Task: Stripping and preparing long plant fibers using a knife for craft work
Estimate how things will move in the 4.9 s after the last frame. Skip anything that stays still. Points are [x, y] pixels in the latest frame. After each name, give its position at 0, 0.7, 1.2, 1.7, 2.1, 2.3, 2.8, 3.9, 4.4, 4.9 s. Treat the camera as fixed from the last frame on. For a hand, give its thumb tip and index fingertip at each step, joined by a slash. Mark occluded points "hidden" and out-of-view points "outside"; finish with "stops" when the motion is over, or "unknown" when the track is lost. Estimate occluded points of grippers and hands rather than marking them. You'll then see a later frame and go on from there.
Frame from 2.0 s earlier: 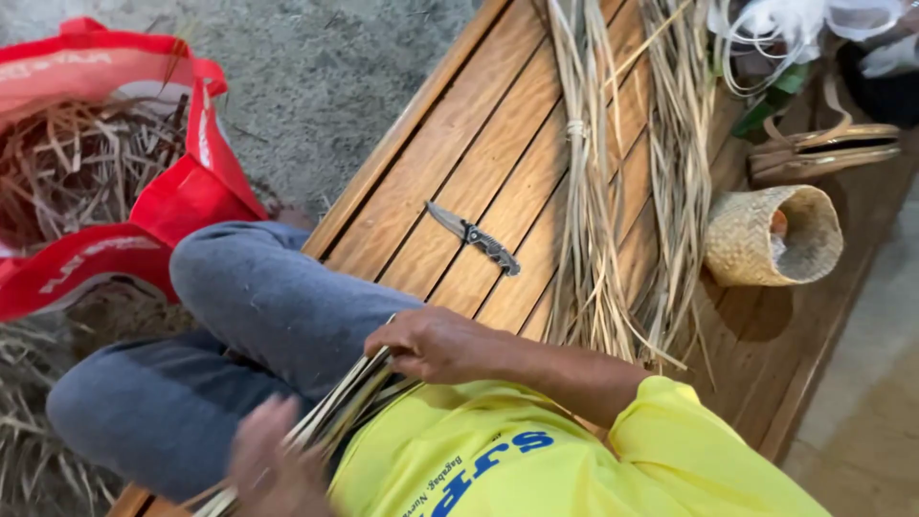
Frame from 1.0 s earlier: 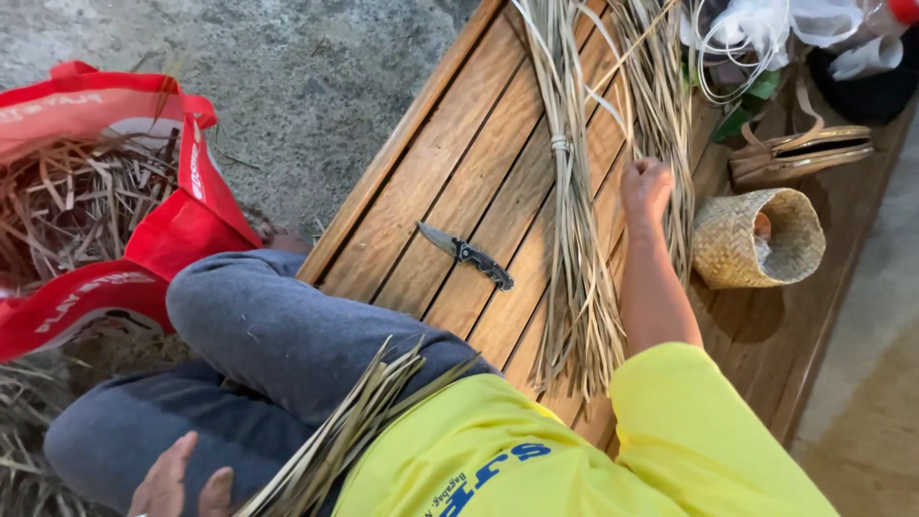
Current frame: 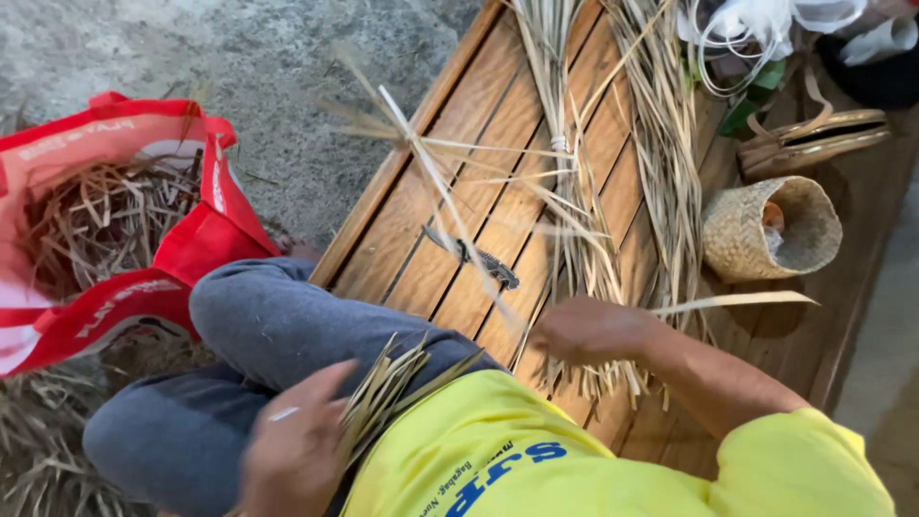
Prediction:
folding knife: [471, 256] [471, 256] [471, 256] [471, 256] [468, 245] [546, 235] [369, 360] [415, 266] [435, 286] [275, 402]
long pale fiber strip: [553, 330] [470, 314] [251, 436] [223, 349] [198, 274] [156, 364] [86, 490] [211, 405] [13, 364] [124, 478]
small knotted bunch of fiber strips: [445, 148] [439, 174] [549, 83] [534, 85] stops
left hand: [336, 406]/[345, 371] [489, 364]/[494, 345] outside unknown
right hand: [539, 334]/[559, 341] [398, 186]/[420, 142] [516, 104]/[521, 108] [474, 232]/[472, 223] [471, 265]/[474, 234] [548, 244]/[545, 238] [384, 359]/[382, 361] [409, 234]/[405, 244] [461, 309]/[415, 270] [236, 378]/[248, 383]

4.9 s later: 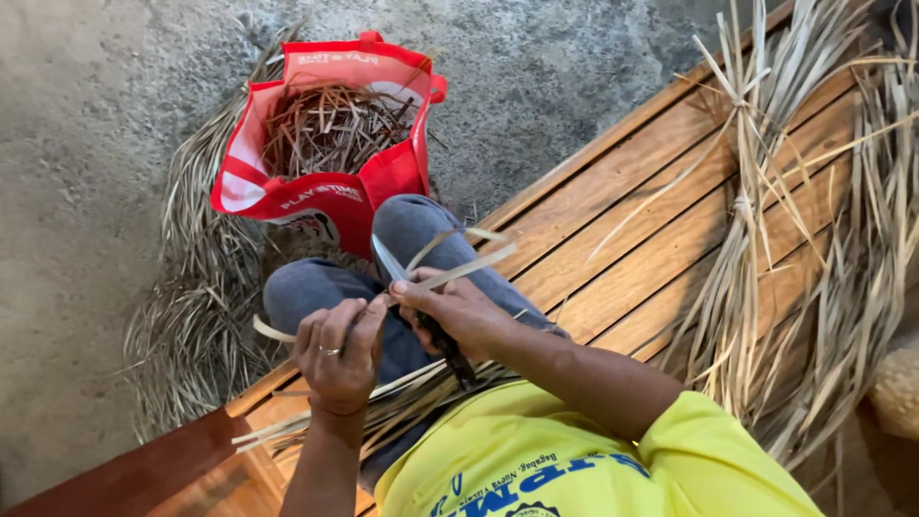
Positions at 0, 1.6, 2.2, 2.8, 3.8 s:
folding knife: [425, 316] [506, 293] [487, 242] [448, 250] [761, 216]
long pale fiber strip: [402, 294] [98, 215] [421, 237] [403, 241] [289, 259]
left hand: [384, 300]/[384, 298] [88, 262]/[92, 249] [373, 252]/[381, 246] [357, 225]/[363, 236] [167, 303]/[179, 312]
right hand: [394, 285]/[397, 295] [497, 295]/[494, 294] [465, 223]/[469, 236] [434, 243]/[443, 252] [753, 198]/[761, 179]

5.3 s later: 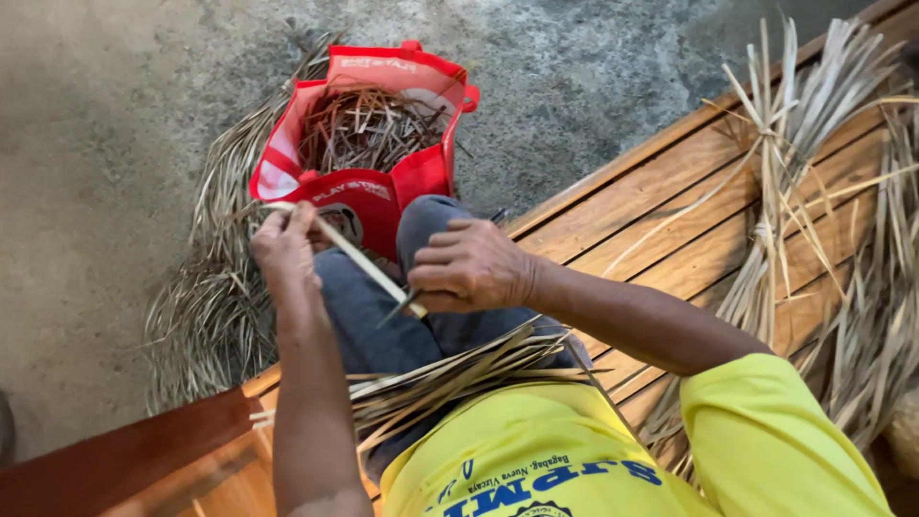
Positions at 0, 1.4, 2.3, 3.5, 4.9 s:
folding knife: [416, 294] [601, 279] hidden [589, 290] [589, 290]
long pale fiber strip: [359, 258] [342, 277] [400, 277] [387, 179] [429, 258]
left hand: [307, 202]/[309, 211] [275, 256]/[271, 263] [389, 270]/[380, 275] [94, 349]/[105, 328] [427, 275]/[438, 270]
right hand: [409, 300]/[420, 287] [592, 280]/[595, 272] [403, 241]/[383, 234] [626, 38]/[630, 45] [445, 225]/[440, 224]

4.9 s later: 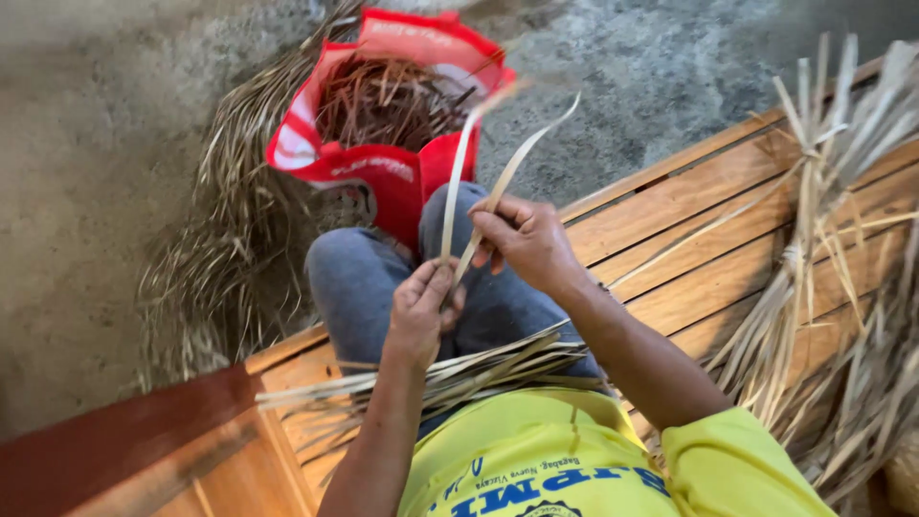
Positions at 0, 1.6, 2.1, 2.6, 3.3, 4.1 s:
folding knife: [609, 298] [609, 298] [609, 298] [608, 290] [631, 304] [628, 313]
long pale fiber strip: [682, 241] [682, 241] [682, 241] [682, 241] [702, 246] [661, 287]
loose bunch of folded fiber strips: [452, 382] [475, 370] [477, 383] [478, 378] [451, 376] [451, 376]
right hand: [474, 220]/[468, 217] [565, 332]/[557, 324] [620, 279]/[617, 267] [599, 303]/[604, 293] [586, 316]/[577, 313] [580, 318]/[573, 313]

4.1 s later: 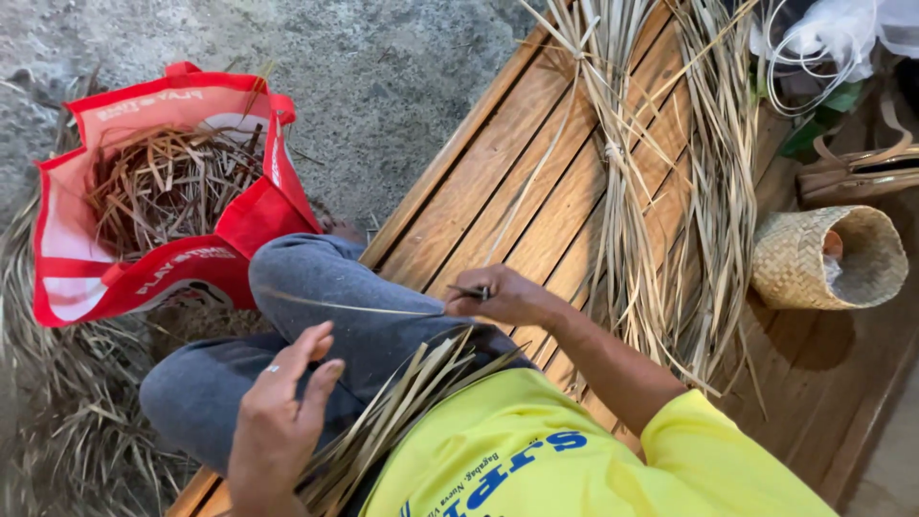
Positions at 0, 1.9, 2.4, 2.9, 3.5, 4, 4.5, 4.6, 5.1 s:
folding knife: [478, 293] [522, 148] [587, 120] [444, 234] [381, 258] [359, 282] [429, 253] [438, 243] [509, 207]
long pale fiber strip: [491, 256] [400, 315] [280, 368] [174, 416] [291, 345] [335, 285] [327, 287] [317, 284] [292, 269]
small knotted bunch of fiber strips: [597, 86] [527, 156] [577, 102] [564, 107] stops
left hand: [334, 368]/[327, 329] [391, 343]/[400, 334] unknown
right hand: [452, 309]/[447, 307] [506, 147]/[522, 150] [554, 101]/[580, 93] [423, 213]/[428, 210] [362, 248]/[363, 247] [348, 280]/[356, 281] [399, 229]/[411, 240] [411, 215]/[424, 232] [494, 150]/[499, 161]

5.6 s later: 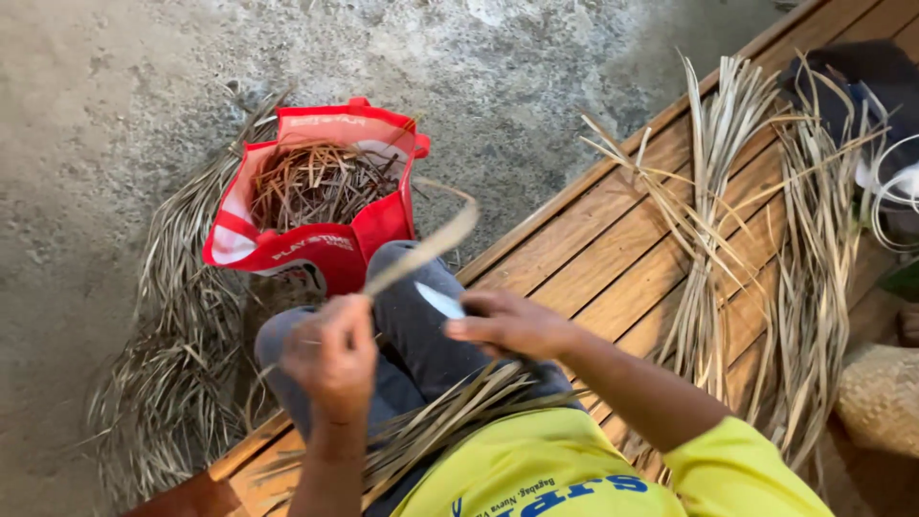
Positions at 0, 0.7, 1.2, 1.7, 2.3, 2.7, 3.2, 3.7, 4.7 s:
folding knife: [475, 325] [489, 305] [559, 288] [635, 284] [490, 314] [495, 289] [496, 294] [473, 332] [629, 291]
long pale fiber strip: [381, 283] [385, 310] [361, 291] [136, 239] [371, 316] [435, 302] [440, 314] [429, 327] [288, 247]
left hand: [355, 292]/[350, 303] [354, 322]/[352, 329] [229, 329]/[218, 339] outside/[0, 356] [415, 302]/[428, 286] [404, 325]/[419, 323] [423, 326]/[427, 330] [424, 330]/[420, 338] [240, 310]/[234, 311]
right hand: [452, 329]/[468, 334] [464, 274]/[472, 289] [542, 235]/[540, 254] [633, 225]/[622, 233] [466, 296]/[468, 305] [478, 266]/[483, 288] [476, 280]/[484, 292] [449, 310]/[459, 322] [615, 243]/[604, 258]

